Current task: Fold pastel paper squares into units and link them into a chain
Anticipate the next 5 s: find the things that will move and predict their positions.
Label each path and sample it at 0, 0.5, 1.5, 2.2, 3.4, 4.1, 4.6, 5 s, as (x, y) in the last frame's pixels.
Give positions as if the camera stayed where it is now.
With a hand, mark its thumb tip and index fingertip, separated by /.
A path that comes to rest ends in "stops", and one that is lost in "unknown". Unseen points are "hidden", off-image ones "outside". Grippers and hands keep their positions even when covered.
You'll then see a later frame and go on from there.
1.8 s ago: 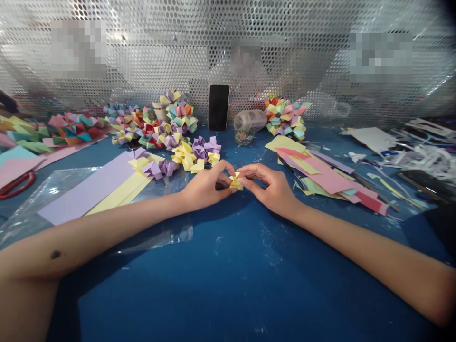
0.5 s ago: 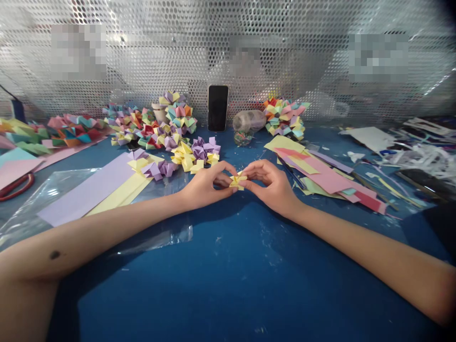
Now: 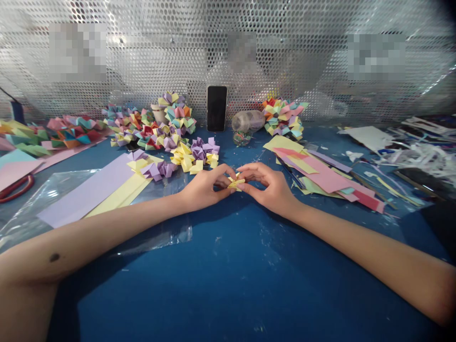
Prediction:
yellow folded paper unit: (236, 182) (235, 172) (239, 171) (239, 172) (236, 172) (237, 176) (234, 183) (235, 182)
left hand: (236, 190)/(235, 181) (236, 179)/(228, 174) (236, 182)/(232, 177) (233, 180)/(229, 166) (231, 179)/(222, 162) (233, 181)/(234, 172) (231, 173)/(235, 175) (230, 174)/(232, 176)
right hand: (239, 186)/(238, 171) (242, 184)/(247, 165) (244, 178)/(245, 178) (243, 180)/(247, 176) (244, 175)/(245, 171) (240, 179)/(238, 175) (237, 183)/(234, 172) (243, 177)/(240, 170)

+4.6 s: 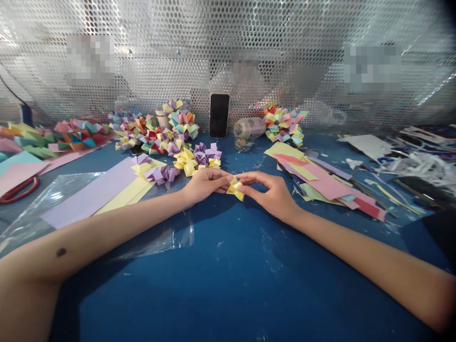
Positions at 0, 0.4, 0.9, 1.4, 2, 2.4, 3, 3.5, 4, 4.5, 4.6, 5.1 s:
yellow folded paper unit: (236, 188) (237, 188) (234, 182) (240, 178) (243, 176) (239, 177) (239, 178) (237, 179) (238, 183) (240, 179) (242, 178) (238, 180)
left hand: (232, 178)/(237, 181) (232, 180)/(233, 181) (230, 178)/(234, 175) (232, 184)/(234, 173) (237, 188)/(236, 170) (236, 185)/(235, 165) (232, 190)/(235, 164) (232, 188)/(236, 168) (235, 192)/(239, 170) (238, 195)/(240, 168) (234, 191)/(237, 168) (234, 185)/(230, 168)
right hand: (239, 188)/(236, 177) (245, 183)/(242, 176) (243, 189)/(238, 181) (251, 173)/(247, 175) (243, 184)/(245, 168) (242, 187)/(244, 165) (243, 183)/(254, 162) (242, 187)/(243, 178) (243, 184)/(243, 186) (242, 182)/(244, 183) (245, 178)/(247, 180) (242, 183)/(243, 183)

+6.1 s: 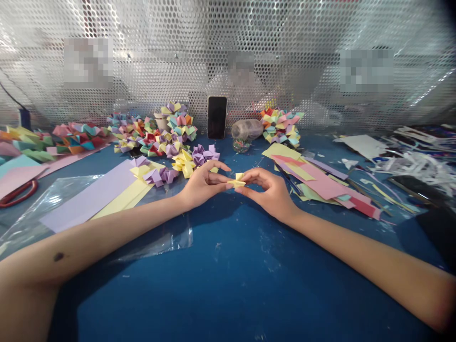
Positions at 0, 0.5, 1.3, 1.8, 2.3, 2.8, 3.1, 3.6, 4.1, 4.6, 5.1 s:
yellow folded paper unit: (237, 181) (234, 183) (237, 191) (237, 192) (238, 188) (236, 191) (237, 193) (236, 182) (235, 184) (235, 190) (238, 190)
left hand: (234, 188)/(228, 173) (235, 184)/(236, 182) (236, 188)/(237, 185) (236, 188)/(237, 188) (234, 184)/(234, 184) (234, 186)/(234, 186) (235, 189)/(235, 190) (234, 181)/(237, 177) (232, 180)/(231, 183) (234, 183)/(233, 185) (237, 183)/(242, 186)

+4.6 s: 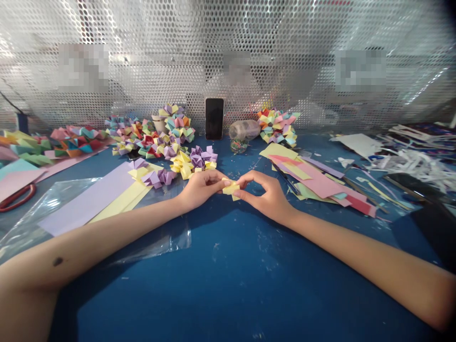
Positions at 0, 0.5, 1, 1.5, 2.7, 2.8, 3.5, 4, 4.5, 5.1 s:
yellow folded paper unit: (232, 190) (236, 190) (237, 190) (233, 192) (236, 183) (236, 181) (237, 184) (230, 186) stops
left hand: (231, 183)/(230, 186) (234, 183)/(239, 186) (236, 192)/(241, 187) (232, 185)/(237, 183) (236, 196)/(234, 176) (233, 187)/(231, 173) (232, 180)/(222, 176) (228, 180)/(227, 170) (231, 181)/(228, 174) (230, 177)/(224, 175)
right hand: (234, 193)/(238, 188) (237, 186)/(244, 186) (237, 187)/(244, 187) (235, 189)/(242, 187) (239, 182)/(241, 169) (238, 184)/(240, 168) (242, 179)/(244, 174) (242, 187)/(236, 189) (236, 188)/(239, 180) (237, 186)/(237, 181)

